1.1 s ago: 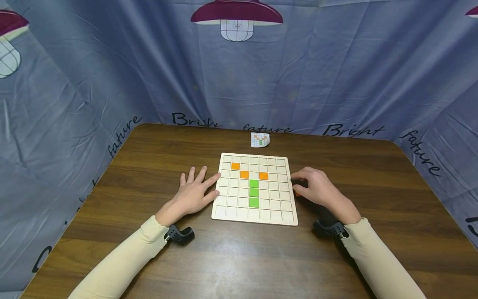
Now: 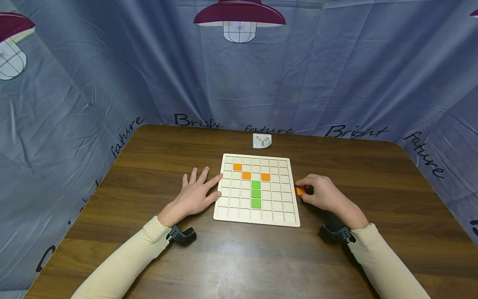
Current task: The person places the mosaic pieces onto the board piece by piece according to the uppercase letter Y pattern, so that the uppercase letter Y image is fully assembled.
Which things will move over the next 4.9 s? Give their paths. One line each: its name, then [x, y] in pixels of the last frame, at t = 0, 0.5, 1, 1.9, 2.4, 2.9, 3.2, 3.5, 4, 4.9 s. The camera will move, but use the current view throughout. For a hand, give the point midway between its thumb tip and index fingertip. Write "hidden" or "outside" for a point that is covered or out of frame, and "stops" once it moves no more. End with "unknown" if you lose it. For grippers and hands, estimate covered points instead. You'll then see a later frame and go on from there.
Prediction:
orange square mosaic tile: [300, 191] [301, 191] [302, 189] [303, 185] [301, 182] [290, 172] [284, 169] [279, 168] [275, 168] [274, 169]
right hand: [304, 190] [304, 190] [305, 189] [307, 185] [304, 182] [292, 173] [287, 169] [283, 168] [278, 168] [277, 169]

